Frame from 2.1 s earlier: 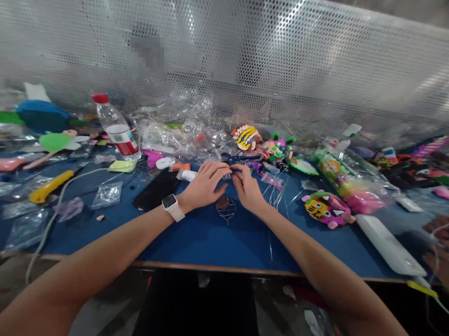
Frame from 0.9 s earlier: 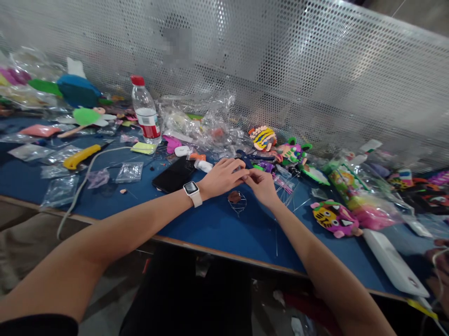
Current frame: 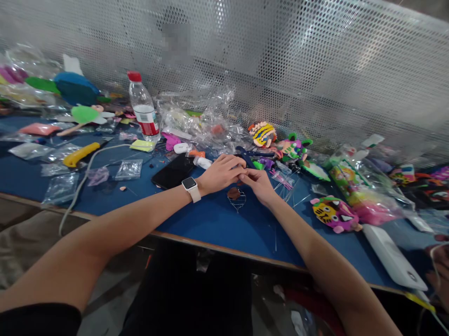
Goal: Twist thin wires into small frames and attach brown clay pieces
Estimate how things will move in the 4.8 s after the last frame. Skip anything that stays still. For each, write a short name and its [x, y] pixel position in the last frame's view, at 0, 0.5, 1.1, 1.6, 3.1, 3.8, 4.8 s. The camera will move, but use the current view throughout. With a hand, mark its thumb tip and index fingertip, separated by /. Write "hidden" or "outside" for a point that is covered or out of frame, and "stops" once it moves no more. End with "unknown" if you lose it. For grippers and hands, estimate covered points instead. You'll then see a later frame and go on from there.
leaf-shaped wire frame with brown clay: [236, 198] [236, 198] [236, 198] [236, 198] [236, 198] [236, 198] [237, 178]
left hand: [242, 174]/[244, 173] [240, 173]/[240, 171] [239, 180]/[242, 177] [240, 176]/[239, 174] [236, 179]/[244, 173] [231, 185]/[235, 178] [241, 178]/[236, 169]
right hand: [238, 175]/[235, 177] [239, 171]/[237, 178] [234, 178]/[233, 180] [234, 176]/[235, 178] [234, 175]/[236, 180] [241, 170]/[242, 173] [248, 165]/[252, 160]

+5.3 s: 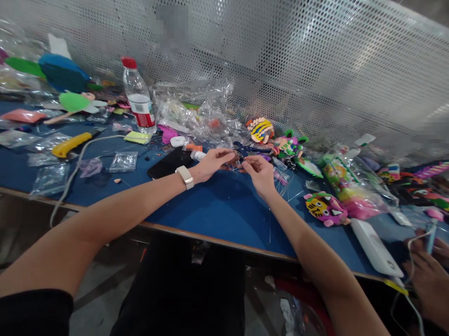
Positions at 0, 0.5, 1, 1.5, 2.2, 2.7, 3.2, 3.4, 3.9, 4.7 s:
leaf-shaped wire frame with brown clay: [234, 163] [234, 167] [233, 167] [234, 168] stops
left hand: [237, 156]/[236, 156] [238, 163]/[237, 160] [238, 165]/[238, 162] [239, 167]/[240, 163] [242, 168]/[240, 162] [243, 167]/[242, 165] [243, 165]/[241, 166] [243, 167]/[242, 168] [244, 165]/[241, 170] [243, 162]/[240, 166]
right hand: [240, 162]/[243, 159] [239, 164]/[243, 160] [237, 164]/[242, 166] [240, 164]/[241, 162] [241, 165]/[241, 166] stops

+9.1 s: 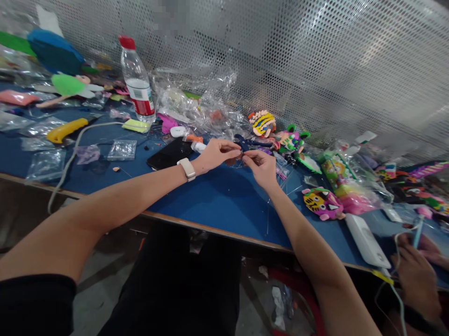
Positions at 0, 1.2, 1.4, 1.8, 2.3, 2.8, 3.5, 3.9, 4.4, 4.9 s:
leaf-shaped wire frame with brown clay: [236, 157] [241, 154] [240, 153] [238, 155] [238, 157] [237, 159] [237, 155] [236, 155] [237, 180] [237, 181]
left hand: [243, 154]/[242, 151] [240, 153]/[240, 152] [240, 152]/[238, 150] [241, 153]/[238, 151] [242, 155]/[240, 154] [242, 158]/[238, 158] [240, 162]/[233, 159] [241, 163]/[239, 155] [228, 145]/[234, 143] [216, 150]/[221, 144]
right hand: [241, 156]/[243, 156] [249, 151]/[249, 151] [248, 152]/[247, 152] [244, 154]/[245, 156] [243, 155]/[244, 157] [242, 155]/[243, 159] [244, 155]/[244, 157] [244, 154]/[244, 157] [235, 163]/[239, 170] [238, 161]/[241, 168]

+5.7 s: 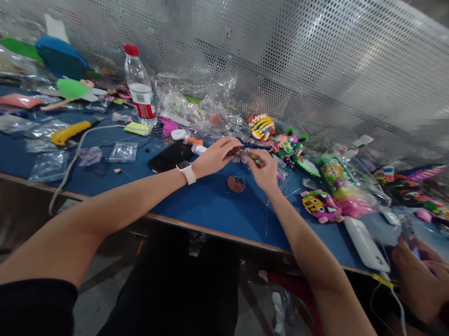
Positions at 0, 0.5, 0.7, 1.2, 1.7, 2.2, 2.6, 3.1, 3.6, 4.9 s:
leaf-shaped wire frame with brown clay: [236, 184] [236, 184] [236, 184] [236, 184] [236, 184] [236, 184] [236, 184] [237, 182] [234, 160] [240, 153]
small clear bag of brown clay: [240, 155] [239, 157] [239, 158] [240, 158] [241, 158] [227, 151] [224, 152] [221, 153] hidden hidden
left hand: [232, 155]/[242, 148] [237, 159]/[237, 151] [239, 160]/[237, 153] [239, 157]/[239, 156] [241, 159]/[239, 160] [219, 152]/[221, 153] [230, 159]/[232, 157] [235, 192]/[240, 175] [239, 171]/[237, 160] [244, 164]/[234, 167]
right hand: [244, 156]/[244, 153] [239, 162]/[242, 157] [237, 162]/[239, 158] [241, 159]/[242, 156] [243, 159]/[240, 157] [274, 145]/[268, 151] [247, 154]/[247, 160] [246, 156]/[255, 169] [244, 160]/[244, 169] [241, 159]/[244, 165]

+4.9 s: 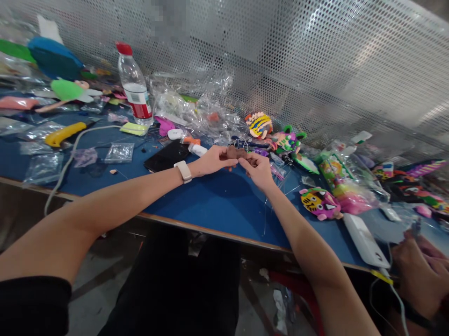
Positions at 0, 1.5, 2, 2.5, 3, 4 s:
leaf-shaped wire frame with brown clay: [237, 151] [231, 154] stops
left hand: [242, 162]/[231, 166] [235, 151]/[234, 156] [234, 153]/[230, 158] stops
right hand: [238, 158]/[242, 164] [250, 151]/[242, 145] [250, 150]/[249, 166] [240, 146]/[239, 140] [235, 150]/[234, 156] [232, 150]/[230, 152]

